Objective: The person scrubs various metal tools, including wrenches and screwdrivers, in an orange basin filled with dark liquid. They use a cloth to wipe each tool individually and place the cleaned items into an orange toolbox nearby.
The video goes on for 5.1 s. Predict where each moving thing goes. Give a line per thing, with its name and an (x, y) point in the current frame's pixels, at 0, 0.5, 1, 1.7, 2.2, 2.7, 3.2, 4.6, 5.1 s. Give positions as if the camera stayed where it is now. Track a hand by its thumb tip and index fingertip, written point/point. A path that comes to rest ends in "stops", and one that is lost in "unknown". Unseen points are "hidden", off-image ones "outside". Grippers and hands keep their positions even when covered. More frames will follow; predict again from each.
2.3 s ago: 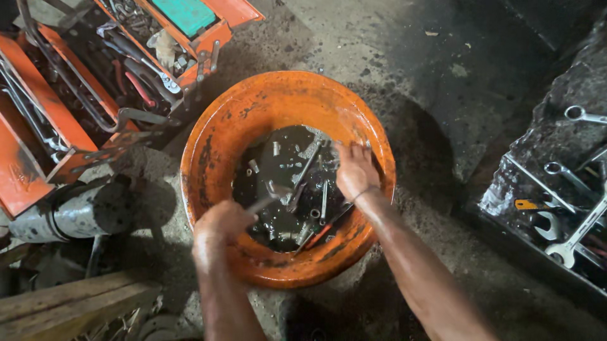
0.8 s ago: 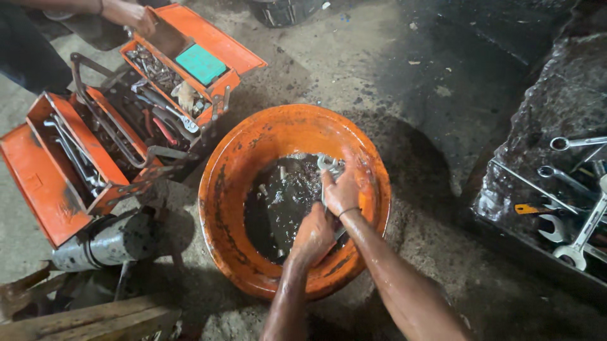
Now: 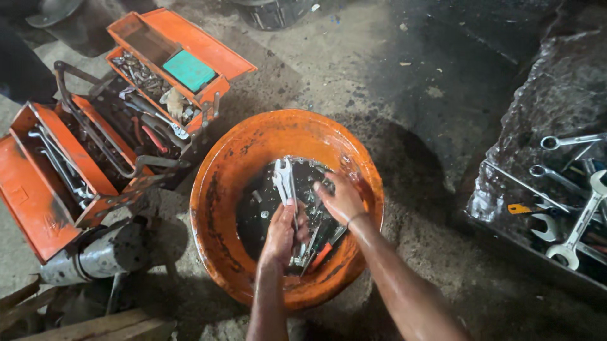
dirty grey cloth: (327, 187) (330, 203) (330, 203) (323, 192) (314, 186) (299, 202) (312, 182) (295, 207) (309, 210)
bunch of large open-end wrenches: (287, 192) (392, 186) hidden hidden hidden hidden hidden hidden hidden
orange-handled tool: (322, 254) (322, 254) (301, 261) (270, 271) (290, 230) hidden hidden (310, 178) (310, 178)
bunch of slim wrenches: hidden hidden (330, 232) (291, 226) (265, 208) (281, 195) (287, 195) (257, 209) (286, 198)
long chrome socket: hidden hidden hidden hidden hidden hidden hidden (276, 206) (298, 194)
left hand: (291, 201)/(303, 209) (269, 208)/(267, 201) (327, 245)/(303, 226) (290, 232)/(283, 231) (273, 204)/(285, 205) (290, 208)/(297, 209) (293, 214)/(296, 217) (261, 213)/(276, 222) (290, 208)/(304, 210)
right hand: (313, 186)/(322, 178) (397, 172)/(387, 175) (403, 157)/(401, 157) (318, 198)/(314, 185) (316, 176)/(316, 172) (296, 204)/(305, 197) (310, 191)/(313, 187) (302, 213)/(302, 203) (319, 176)/(320, 182)

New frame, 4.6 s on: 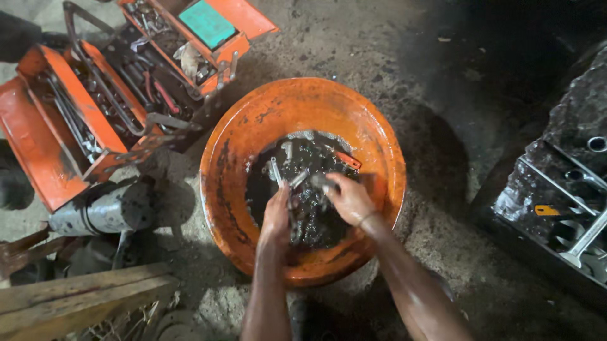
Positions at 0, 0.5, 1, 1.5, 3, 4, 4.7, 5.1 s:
dirty grey cloth: (322, 183) (347, 190) (347, 190) (347, 190) (347, 190) (323, 181) (340, 161) (353, 165)
bunch of slim wrenches: (279, 180) (315, 173) (318, 166) (310, 160) (598, 196) hidden hidden hidden
long chrome socket: (298, 179) (329, 170) (329, 168) (364, 150) hidden hidden hidden hidden
small open-end wrench: hidden hidden hidden hidden hidden hidden (328, 190) (322, 172)
left hand: (283, 184)/(296, 195) (319, 184)/(333, 188) (330, 177)/(335, 189) (322, 171)/(333, 175) (260, 177)/(251, 170) (305, 209)/(294, 202) (331, 206)/(327, 196) (305, 186)/(312, 179)
right hand: (325, 189)/(324, 179) (347, 153)/(346, 159) (338, 156)/(324, 156) (375, 152)/(364, 134) (589, 153)/(583, 151) (334, 191)/(330, 175) (335, 158)/(340, 149) (349, 164)/(356, 155)

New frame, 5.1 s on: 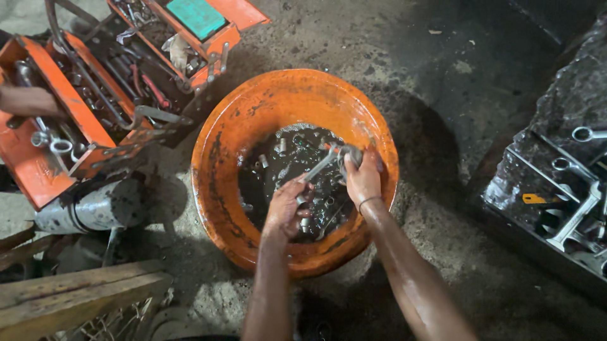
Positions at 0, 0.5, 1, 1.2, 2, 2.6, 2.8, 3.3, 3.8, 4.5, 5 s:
dirty grey cloth: (349, 157) (319, 199) stops
small open-end wrench: (319, 168) (308, 169) (302, 176) (331, 156) (330, 169) (354, 145) (360, 153) (341, 162) (322, 171) (365, 165) (357, 168)
short chrome socket: (301, 200) (292, 196) (284, 194) (258, 170) (307, 172) (329, 152) (337, 152) hidden hidden hidden hidden
small chrome socket: hidden hidden hidden hidden hidden hidden hidden (304, 164) (305, 176) (363, 171) hidden
left hand: (302, 182)/(309, 175) (288, 171)/(297, 166) (281, 167)/(284, 156) (248, 159)/(250, 138) (293, 162)/(299, 138) (331, 167)/(326, 158) (316, 158)/(318, 164) (288, 152)/(305, 150) (288, 151)/(293, 169) (346, 181)/(339, 164) (287, 149)/(291, 140)
right hand: (345, 159)/(352, 150) (319, 183)/(316, 180) (316, 184)/(311, 196) (328, 173)/(321, 168) (320, 167)/(318, 183) (345, 151)/(337, 144) (360, 143)/(341, 146) outside/(586, 123) (315, 178)/(313, 164) (369, 161)/(346, 166) (369, 160)/(352, 170)

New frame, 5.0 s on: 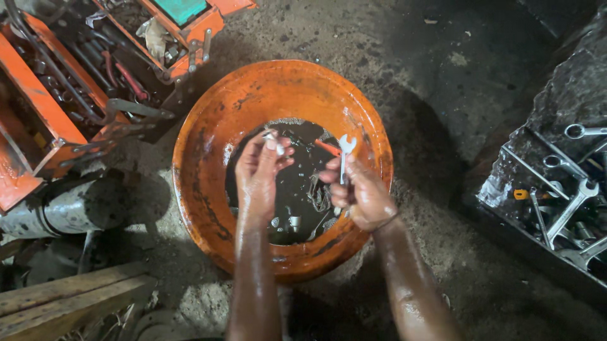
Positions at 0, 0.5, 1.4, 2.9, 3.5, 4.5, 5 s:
dirty grey cloth: (320, 192) (320, 192) (320, 192) (263, 194) (283, 208) (303, 204) (290, 197)
green-handled screwdriver: (277, 136) (277, 136) (323, 150) (278, 259) (334, 168) (345, 151) (297, 168)
small steel socket: (274, 145) (244, 163) (257, 171) hidden hidden hidden hidden
left hand: (271, 142)/(276, 132) (238, 152)/(236, 159) (251, 160)/(257, 168) (282, 177)/(291, 167) (296, 167)/(308, 167) (305, 180)/(306, 175) (285, 172)/(295, 166)

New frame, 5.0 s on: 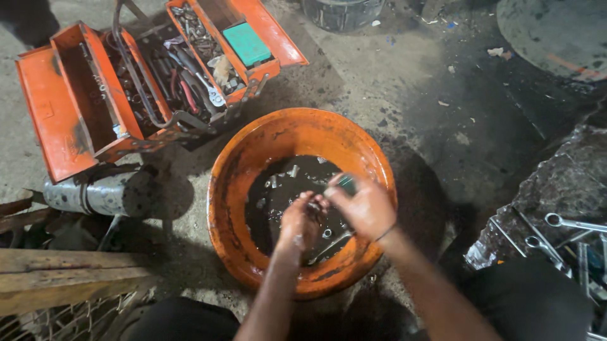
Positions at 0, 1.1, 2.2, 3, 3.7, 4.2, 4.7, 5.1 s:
dirty grey cloth: (318, 213) (320, 192) (322, 177) hidden hidden hidden (331, 213) (329, 210)
green-handled screwdriver: (345, 186) (407, 173) (378, 196) hidden hidden outside hidden hidden
left hand: (304, 196)/(313, 194) (304, 172)/(312, 168) (293, 170)/(313, 164) (296, 172)/(304, 177) (265, 156)/(274, 159) (255, 113)/(266, 118) (308, 155)/(310, 170) (306, 157)/(312, 173)
right hand: (331, 194)/(333, 186) (401, 173)/(407, 158) (357, 195)/(370, 184) (332, 219)/(336, 184) (356, 212)/(353, 194) (380, 202)/(373, 187) (329, 216)/(330, 215) (328, 214)/(330, 208)

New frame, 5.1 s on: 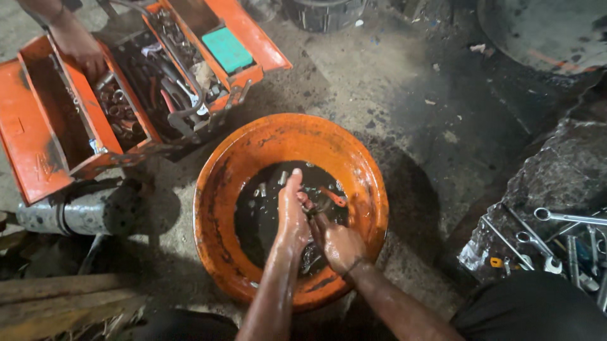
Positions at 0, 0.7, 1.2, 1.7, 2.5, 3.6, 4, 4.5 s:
dirty grey cloth: (319, 227) (313, 245) (320, 247) (327, 224) (310, 242) (317, 215) (308, 186) (285, 173)
small steel socket: hidden hidden hidden (283, 191) (271, 195) (282, 211) (310, 206) (315, 192)
left hand: (292, 175)/(299, 191) (290, 175)/(293, 186) (279, 172)/(287, 190) (274, 180)/(288, 175) (263, 180)/(268, 187) (272, 199)/(279, 209) (301, 199)/(311, 200) (311, 186)/(319, 192)
right hand: (317, 231)/(319, 225) (312, 224)/(316, 225) (319, 223)/(312, 237) (334, 207)/(323, 211) (336, 238)/(341, 230) (319, 208)/(315, 202) (319, 158)/(313, 168) (296, 139)/(297, 150)

